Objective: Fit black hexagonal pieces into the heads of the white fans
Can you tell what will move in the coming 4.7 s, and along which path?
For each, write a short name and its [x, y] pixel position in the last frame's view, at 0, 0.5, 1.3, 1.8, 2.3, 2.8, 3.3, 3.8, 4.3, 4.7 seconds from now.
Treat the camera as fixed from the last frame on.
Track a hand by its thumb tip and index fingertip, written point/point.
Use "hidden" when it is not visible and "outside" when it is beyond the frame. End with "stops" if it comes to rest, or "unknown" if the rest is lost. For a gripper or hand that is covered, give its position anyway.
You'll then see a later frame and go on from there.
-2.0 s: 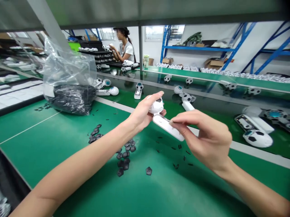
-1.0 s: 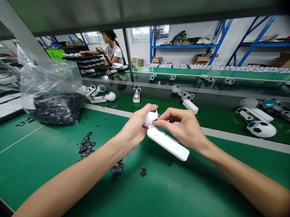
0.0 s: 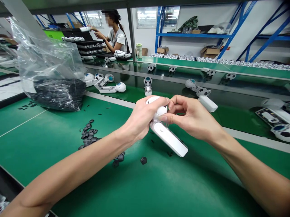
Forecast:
white handheld fan with ball-shaped head: [164, 128] [167, 125] [152, 101] [142, 104] [143, 105] [150, 113] [153, 122] [151, 121] [134, 97] [135, 96]
black hexagonal piece: [144, 160] [144, 160] [144, 160] [144, 164] [151, 144] [163, 111] [164, 122] [165, 119] hidden hidden
left hand: [173, 102]/[166, 106] [170, 96]/[165, 103] [168, 80]/[162, 82] [158, 98]/[155, 95] [155, 89]/[151, 97] [154, 107]/[160, 109] [163, 124]/[165, 122] [169, 114]/[167, 123] [138, 73]/[134, 88] [145, 80]/[133, 93]
right hand: [154, 119]/[169, 115] [156, 115]/[168, 111] [160, 113]/[166, 109] [148, 159]/[150, 164] [143, 149]/[142, 153] [156, 117]/[166, 116] [157, 135]/[170, 126] [151, 127]/[175, 119] [133, 135]/[133, 138] [131, 136]/[133, 143]

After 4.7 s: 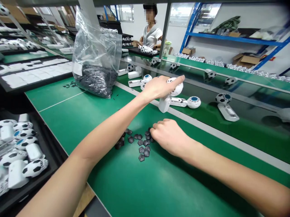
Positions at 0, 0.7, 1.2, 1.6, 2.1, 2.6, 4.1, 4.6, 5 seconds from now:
white handheld fan with ball-shaped head: [169, 95] [191, 82] [206, 88] [221, 84] [210, 82] [188, 55] [218, 89] [215, 90] [221, 104]
black hexagonal piece: [150, 130] [220, 121] [237, 109] [230, 112] hidden hidden hidden hidden hidden
black hexagonal piece: hidden [152, 125] [152, 125] [152, 125] [152, 125] [152, 125] [256, 112] [246, 113] hidden
left hand: [187, 79]/[168, 91] [199, 86]/[194, 79] [217, 82]/[220, 87] [231, 95]/[236, 101] [231, 106]/[221, 100] [209, 66]/[199, 57] [224, 100]/[216, 82] [217, 105]/[216, 85] [220, 114]/[230, 92]
right hand: [156, 133]/[156, 140] [222, 124]/[219, 128] [240, 109]/[243, 117] [231, 110]/[230, 119] [243, 112]/[228, 112] [154, 126]/[151, 124] [235, 109]/[221, 111] [225, 106]/[218, 118] [221, 125]/[214, 116]

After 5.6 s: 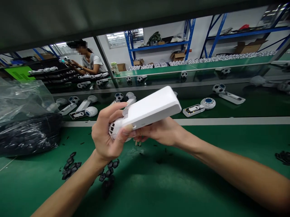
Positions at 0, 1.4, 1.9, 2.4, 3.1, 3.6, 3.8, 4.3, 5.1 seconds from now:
white handheld fan with ball-shaped head: [143, 113] hidden [202, 112] stops
white handheld fan with ball-shaped head: hidden [140, 95] [75, 100] [97, 109] [127, 122] [127, 124] stops
black hexagonal piece: hidden [115, 166] [113, 169] [106, 176] [125, 127] [133, 117] [133, 118] [130, 119] hidden
left hand: [132, 126]/[132, 105] [140, 77]/[141, 82] [64, 79]/[69, 84] unknown
right hand: [119, 138]/[128, 126] [147, 109]/[144, 97] [119, 165]/[120, 162] [122, 166]/[117, 177] [135, 123]/[129, 128] [140, 116]/[135, 119] [135, 116]/[138, 117] [126, 120]/[138, 120] [135, 121]/[134, 126]

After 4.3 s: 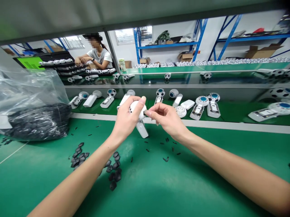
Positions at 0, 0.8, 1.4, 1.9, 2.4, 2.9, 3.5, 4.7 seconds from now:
white handheld fan with ball-shaped head: [139, 119] [139, 119] [137, 117] [138, 118] [137, 119] [136, 124] [151, 138] hidden
black hexagonal piece: [145, 113] hidden hidden hidden hidden [132, 109] [141, 112] hidden
black hexagonal piece: hidden hidden hidden [118, 165] [135, 167] [144, 116] [145, 122] hidden
left hand: [146, 99]/[144, 105] [152, 111]/[144, 106] [148, 107]/[140, 102] [149, 107]/[140, 103] [147, 106]/[139, 104] [136, 97]/[135, 104] [146, 98]/[142, 110] unknown
right hand: [140, 113]/[149, 115] [149, 115]/[147, 121] unknown

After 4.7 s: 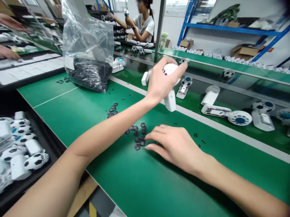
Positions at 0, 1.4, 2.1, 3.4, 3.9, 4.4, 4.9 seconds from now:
white handheld fan with ball-shaped head: hidden [182, 94] [194, 99] [168, 90] [166, 88] [178, 81] [197, 71]
black hexagonal piece: [143, 142] [203, 99] hidden hidden hidden hidden hidden
black hexagonal piece: hidden hidden hidden [142, 138] [158, 134] [188, 126] [264, 107]
right hand: [147, 142]/[148, 140] [199, 98]/[201, 106] [205, 111]/[206, 106] [146, 133]/[148, 139] [172, 118]/[166, 118] [233, 94]/[218, 96] [262, 109]/[276, 110]

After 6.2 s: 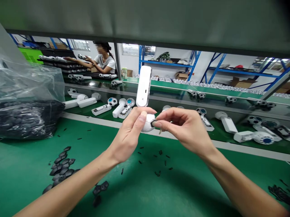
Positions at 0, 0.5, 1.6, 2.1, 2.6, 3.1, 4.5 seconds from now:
white handheld fan with ball-shaped head: [145, 101] [143, 103] [132, 100] [132, 96] [143, 104] [155, 112] [112, 84]
black hexagonal piece: hidden hidden [109, 188] [143, 134] [148, 123] hidden hidden
left hand: [145, 112]/[155, 116] [159, 128]/[154, 118] [141, 105]/[144, 98] [134, 104]/[135, 99] [137, 111]/[138, 106] [149, 126]/[145, 111] [119, 86]/[116, 88]
right hand: [150, 125]/[156, 124] [151, 126]/[151, 130] [113, 186]/[112, 189] [138, 144]/[139, 139] [142, 125]/[148, 125] [136, 136]/[147, 135] [103, 183]/[107, 189]

